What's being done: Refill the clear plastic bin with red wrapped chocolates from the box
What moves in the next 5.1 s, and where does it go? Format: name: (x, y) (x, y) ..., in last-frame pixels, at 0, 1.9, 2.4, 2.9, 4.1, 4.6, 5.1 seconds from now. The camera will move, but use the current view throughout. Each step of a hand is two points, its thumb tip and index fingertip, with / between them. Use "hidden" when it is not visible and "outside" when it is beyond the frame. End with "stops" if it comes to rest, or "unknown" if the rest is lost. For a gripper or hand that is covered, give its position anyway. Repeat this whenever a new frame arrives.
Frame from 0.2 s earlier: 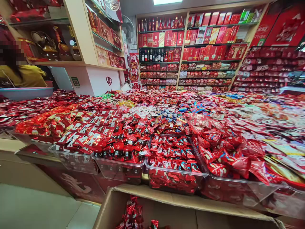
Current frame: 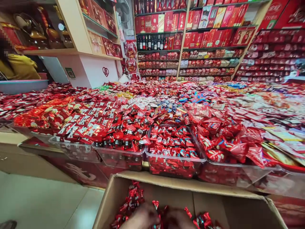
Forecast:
red wrapped chocolate: hidden hidden hidden hidden (163, 196) (167, 148) hidden
right hand: (167, 216)/(166, 218) (176, 136)/(175, 138) (174, 137)/(171, 137) (174, 176)/(170, 178) (173, 210)/(166, 209) (170, 151)/(169, 153) (173, 134)/(173, 137)

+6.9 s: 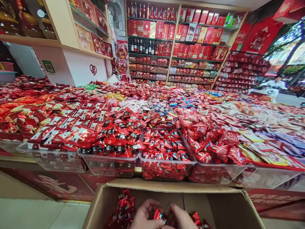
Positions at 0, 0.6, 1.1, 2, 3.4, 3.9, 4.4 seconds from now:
red wrapped chocolate: (160, 216) (165, 211) (158, 210) (171, 139) hidden hidden hidden
left hand: (163, 224)/(159, 206) (158, 208)/(158, 206) (152, 200)/(151, 204) (157, 212)/(156, 214) unknown

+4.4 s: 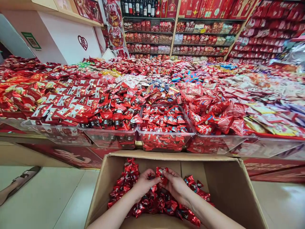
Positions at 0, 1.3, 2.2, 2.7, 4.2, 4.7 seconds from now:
red wrapped chocolate: (162, 174) (146, 117) hidden hidden hidden hidden
red wrapped chocolate: hidden hidden hidden (158, 176) (158, 173) (170, 110)
left hand: (160, 178)/(156, 177) (152, 176)/(149, 176) (154, 175)/(150, 176) (156, 173)/(154, 174) (152, 168)/(155, 170) (154, 173)/(156, 172)
right hand: (165, 170)/(163, 168) (148, 122)/(147, 121) (149, 143)/(146, 145) (158, 180)/(155, 175) (167, 179)/(164, 178) (174, 112)/(174, 115)

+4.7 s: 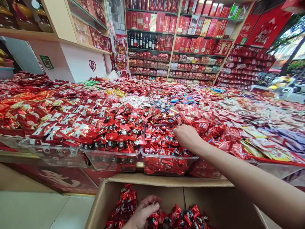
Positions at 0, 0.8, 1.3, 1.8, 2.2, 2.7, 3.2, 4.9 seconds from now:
red wrapped chocolate: hidden hidden hidden (170, 210) (165, 217) (163, 215) (171, 148) hidden
left hand: (159, 205)/(161, 203) (166, 223)/(164, 196) (167, 226)/(164, 195) (167, 213)/(166, 197) (163, 211)/(163, 202) (161, 205)/(161, 203) (161, 208)/(160, 204) (164, 217)/(162, 212)
right hand: (178, 134)/(178, 137) (168, 222)/(163, 221) (168, 215)/(164, 211) (171, 202)/(171, 199) (171, 213)/(169, 212) (171, 228)/(165, 222) (174, 150)/(176, 152) (169, 143)/(168, 145)

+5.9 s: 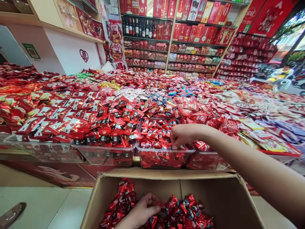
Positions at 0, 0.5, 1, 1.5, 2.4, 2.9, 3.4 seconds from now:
right hand: (176, 147)/(176, 148) (160, 145)/(154, 145) (160, 146)/(159, 147) (162, 145)/(158, 145) (160, 150)/(155, 143) (152, 150)/(152, 143) (171, 195)/(169, 195)

